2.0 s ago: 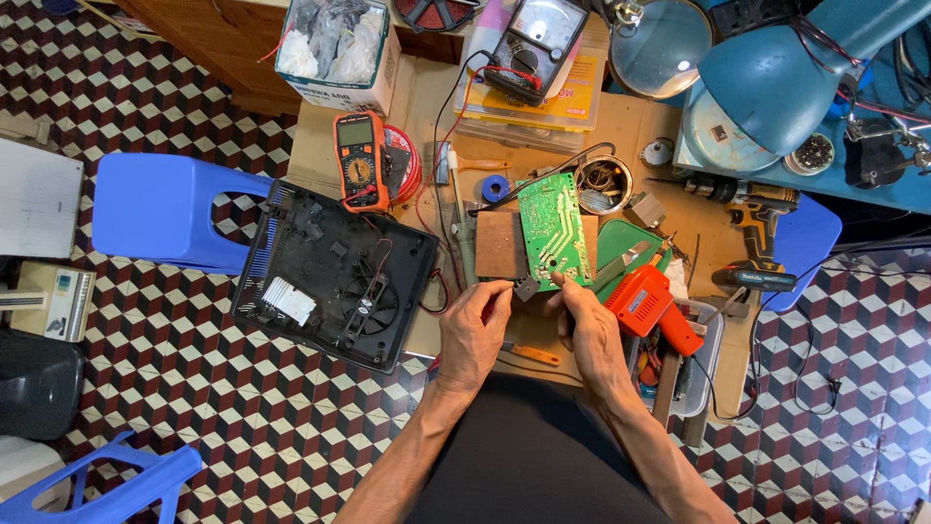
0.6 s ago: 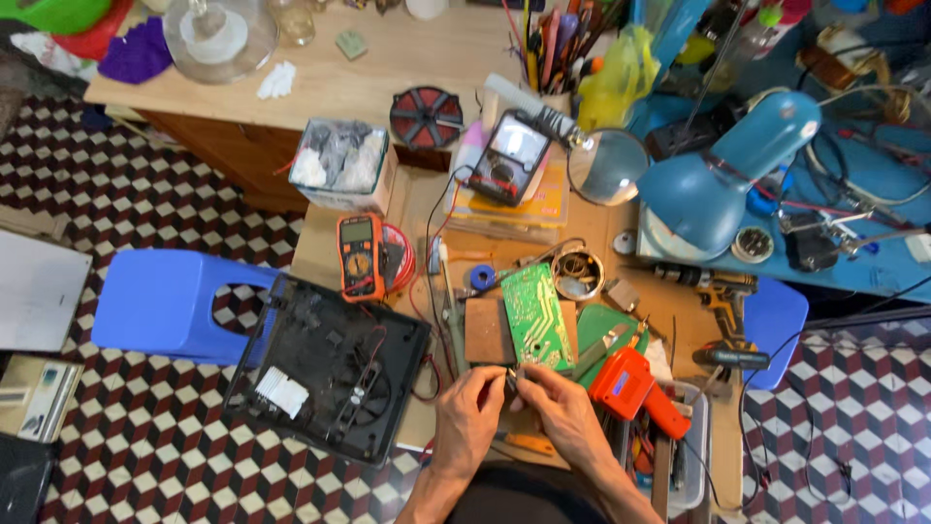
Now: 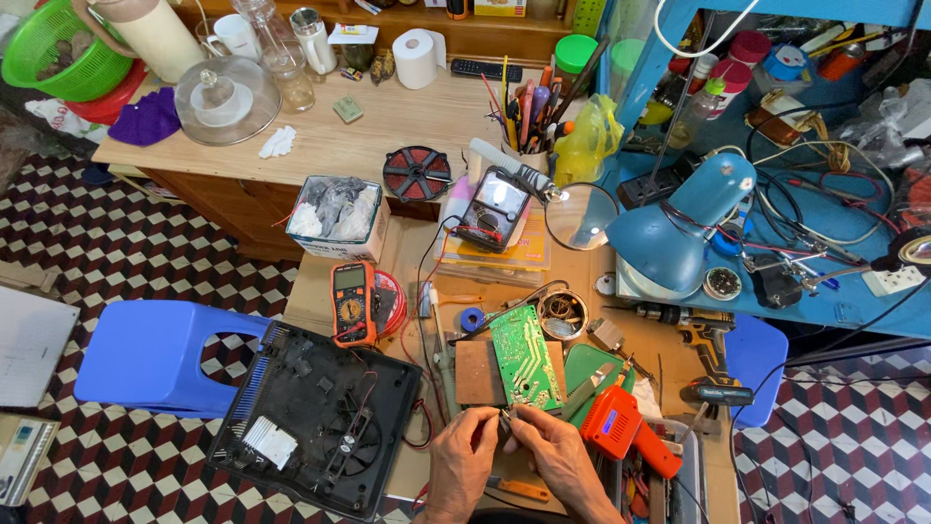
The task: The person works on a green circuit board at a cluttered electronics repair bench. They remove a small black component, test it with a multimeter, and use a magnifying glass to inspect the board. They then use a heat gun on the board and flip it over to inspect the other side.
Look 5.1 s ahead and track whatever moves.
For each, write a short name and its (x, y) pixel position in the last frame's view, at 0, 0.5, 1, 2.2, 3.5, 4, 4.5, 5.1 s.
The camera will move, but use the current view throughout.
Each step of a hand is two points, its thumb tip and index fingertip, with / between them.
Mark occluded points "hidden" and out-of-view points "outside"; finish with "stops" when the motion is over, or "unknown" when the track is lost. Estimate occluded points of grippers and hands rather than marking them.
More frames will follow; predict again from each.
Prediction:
small black electronic component: (505, 422) (520, 423) (668, 381) (679, 340) (552, 387) (569, 302) (576, 294) (583, 292)
red multimeter probe: hidden hidden (470, 438) (466, 468) (477, 454) (508, 395) stops
black multimeter probe: hidden hidden (656, 438) (656, 421) hidden (579, 397) stops
left hand: (493, 421)/(490, 415) (503, 427)/(504, 417) (479, 434)/(484, 423) (481, 438)/(486, 434) (546, 374)/(555, 379) (559, 296)/(570, 302) (564, 290)/(573, 290) (572, 286)/(584, 284)
right hand: (520, 421)/(508, 411) (540, 418)/(535, 428) (674, 370)/(669, 380) (685, 356)/(681, 352) (561, 374)/(557, 384) (588, 303)/(582, 312) (593, 290)/(590, 300) (608, 297)/(598, 301)

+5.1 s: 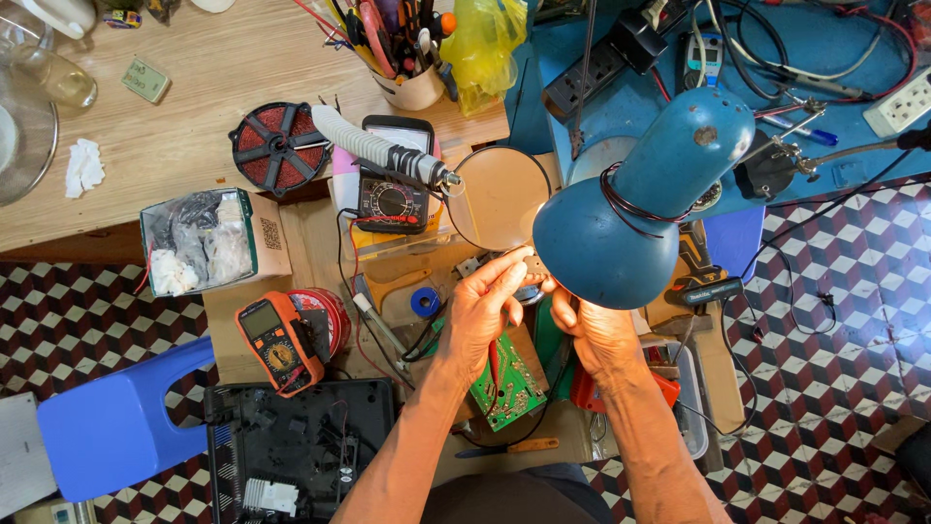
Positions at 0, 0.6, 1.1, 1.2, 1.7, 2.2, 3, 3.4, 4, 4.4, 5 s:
small black electronic component: (534, 268) (454, 309) outside outside (270, 522) (400, 444) (557, 328) (555, 309) (547, 295) (518, 301) (485, 331)
black magnifying glass with clip stand: (844, 154) (844, 154) (844, 154) (844, 154) (844, 154) (844, 154) (844, 154) (844, 154) (844, 154) outside outside
red multimeter probe: (493, 362) (495, 391) (331, 367) (277, 217) (356, 263) (374, 332) stops
black multimeter probe: (567, 354) (543, 428) (434, 473) (388, 382) (356, 331) (335, 297) stops
left hand: (519, 269)/(532, 251) (443, 325)/(451, 309) outside outside outside/(270, 514) (384, 460)/(397, 436) (541, 334)/(547, 307) (546, 326)/(544, 290) (532, 305)/(536, 283) (501, 314)/(507, 291) (475, 347)/(477, 321)
right hand: (567, 266)/(556, 273) (508, 365)/(491, 351) outside/(277, 506) (153, 487)/(203, 436) (300, 345)/(288, 332) (451, 442)/(446, 415) (583, 345)/(574, 318) (578, 324)/(573, 300) (715, 286)/(719, 269) (879, 143)/(870, 145) outside

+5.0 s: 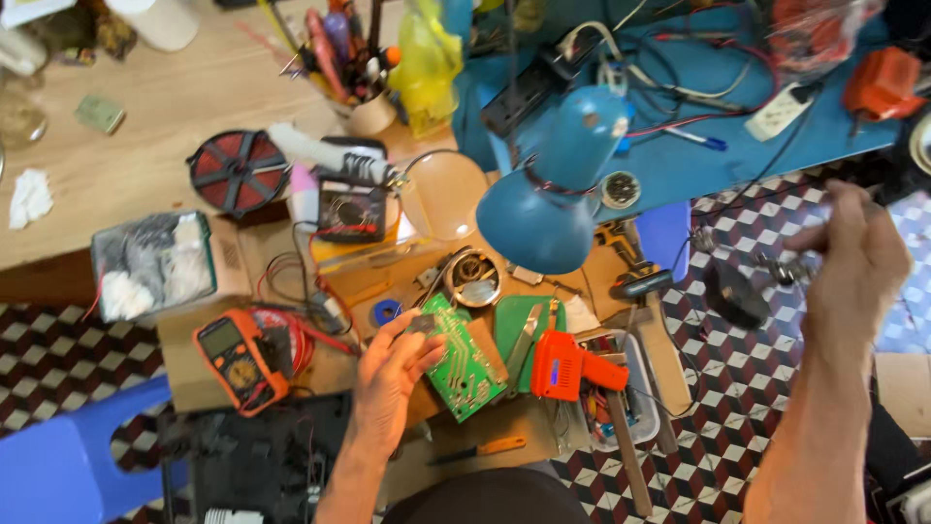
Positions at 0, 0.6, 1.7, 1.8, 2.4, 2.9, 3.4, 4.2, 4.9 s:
small black electronic component: (422, 325) (475, 346) (499, 330) (503, 331) (508, 329) (513, 325) (513, 335) (505, 328) (505, 330)
black magnifying glass with clip stand: (913, 148) (474, 364) (485, 359) (490, 360) (496, 359) (500, 352) (498, 349) stops
left hand: (411, 339)/(415, 317) (469, 351)/(464, 319) (483, 352)/(489, 320) (484, 348)/(490, 317) (495, 346)/(498, 321) (496, 341)/(500, 316) (493, 342)/(499, 318) stops
right hand: (846, 200)/(826, 190) (532, 409)/(523, 433) (545, 403)/(527, 417) (548, 406)/(528, 421) (547, 408)/(532, 421) (549, 403)/(533, 418) (550, 400)/(537, 391) (551, 397)/(537, 408) (550, 395)/(537, 407)

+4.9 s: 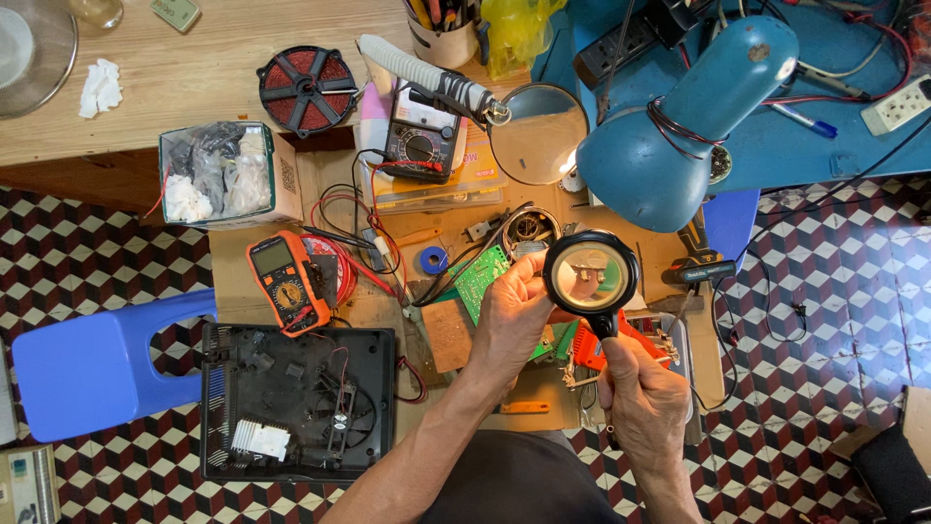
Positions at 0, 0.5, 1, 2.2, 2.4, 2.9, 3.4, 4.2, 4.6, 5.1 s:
small black electronic component: (588, 268) (587, 266) (585, 264) (587, 266) (587, 267) (588, 268) (525, 271) (455, 279) (398, 317) (376, 289)
black magnifying glass with clip stand: (591, 272) (590, 272) (586, 271) (586, 269) (585, 270) (585, 272) (700, 292) outside (816, 166) (816, 166)
left hand: (572, 274)/(575, 260) (569, 274)/(574, 260) (571, 276)/(575, 262) (565, 273)/(575, 265) (567, 274)/(577, 267) (569, 275)/(577, 267) (519, 280)/(515, 263) (449, 285)/(446, 271) (391, 332)/(391, 312) (370, 297)/(369, 283)
right hand: (613, 345)/(592, 357) (615, 345)/(595, 376) (612, 344)/(594, 377) (613, 343)/(595, 379) (612, 343)/(596, 380) (612, 345)/(595, 379) (678, 357)/(657, 364) (905, 106)/(877, 120) (846, 175)/(834, 167) (577, 371)/(575, 347)

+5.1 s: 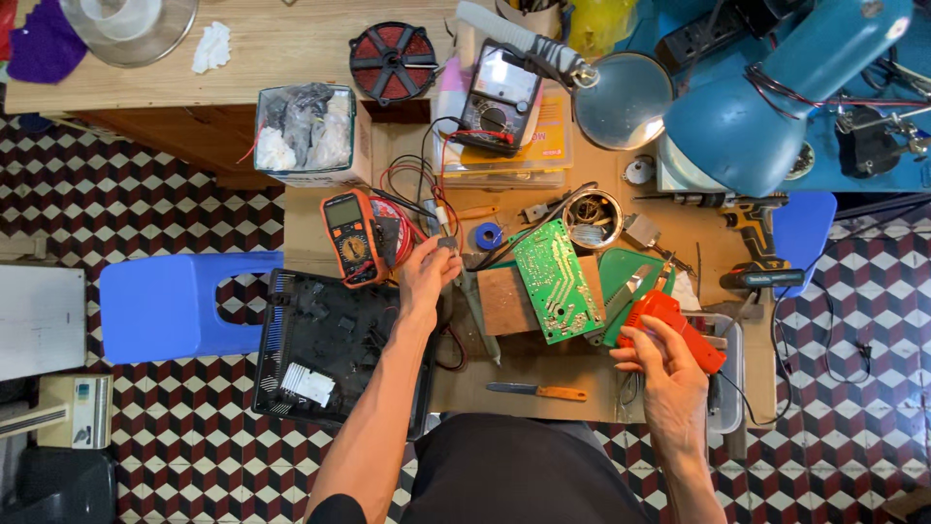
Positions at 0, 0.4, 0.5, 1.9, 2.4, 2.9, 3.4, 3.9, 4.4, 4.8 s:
small black electronic component: (448, 243) (472, 206) hidden hidden hidden hidden hidden hidden hidden hidden
green and yellow circuit board: (557, 279) (557, 279) (557, 279) (573, 268) (614, 292) (613, 304) (597, 298) stops
black power cord with plug: (531, 226) (531, 226) (531, 226) (523, 157) (498, 176) (529, 269) (523, 271) (539, 300) stops
left hand: (443, 248)/(441, 238) (474, 217)/(458, 198) (499, 237)/(485, 215) (475, 193)/(481, 191) (442, 208)/(442, 194) (508, 291)/(497, 266) (489, 287)/(474, 250) (501, 321)/(498, 317) (498, 304)/(487, 284) (502, 313)/(493, 287)
right hand: (644, 336)/(641, 317) (635, 377)/(636, 359) (634, 383)/(635, 366) (579, 312)/(600, 270) (654, 307)/(599, 284) (647, 328)/(606, 302) (617, 327)/(595, 318) (589, 342)/(591, 328) (524, 318)/(528, 290) (519, 328)/(521, 298)

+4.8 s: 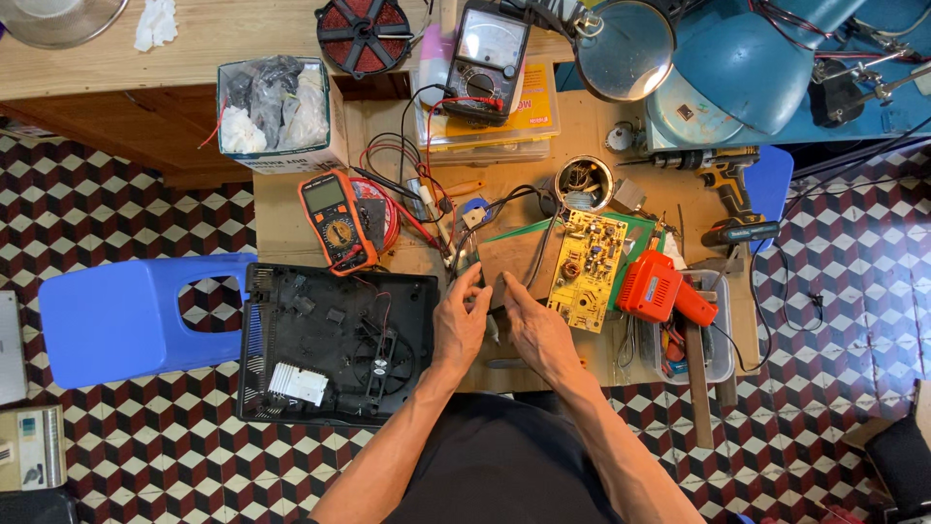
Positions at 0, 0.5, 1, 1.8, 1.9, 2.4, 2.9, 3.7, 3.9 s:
left hand: (489, 291)/(477, 266) (501, 291)/(471, 248) (507, 291)/(473, 251) (472, 270)/(471, 279) (470, 268)/(469, 276) (593, 227)/(590, 234) (769, 102)/(749, 114) (762, 80)/(741, 107) (760, 85)/(745, 97)
right hand: (509, 303)/(507, 274) (520, 301)/(515, 276) (532, 302)/(526, 278) (521, 304)/(526, 276) (526, 308)/(533, 277) (625, 329)/(621, 310) (714, 303)/(704, 291) (742, 300)/(733, 292) (741, 303)/(730, 295)

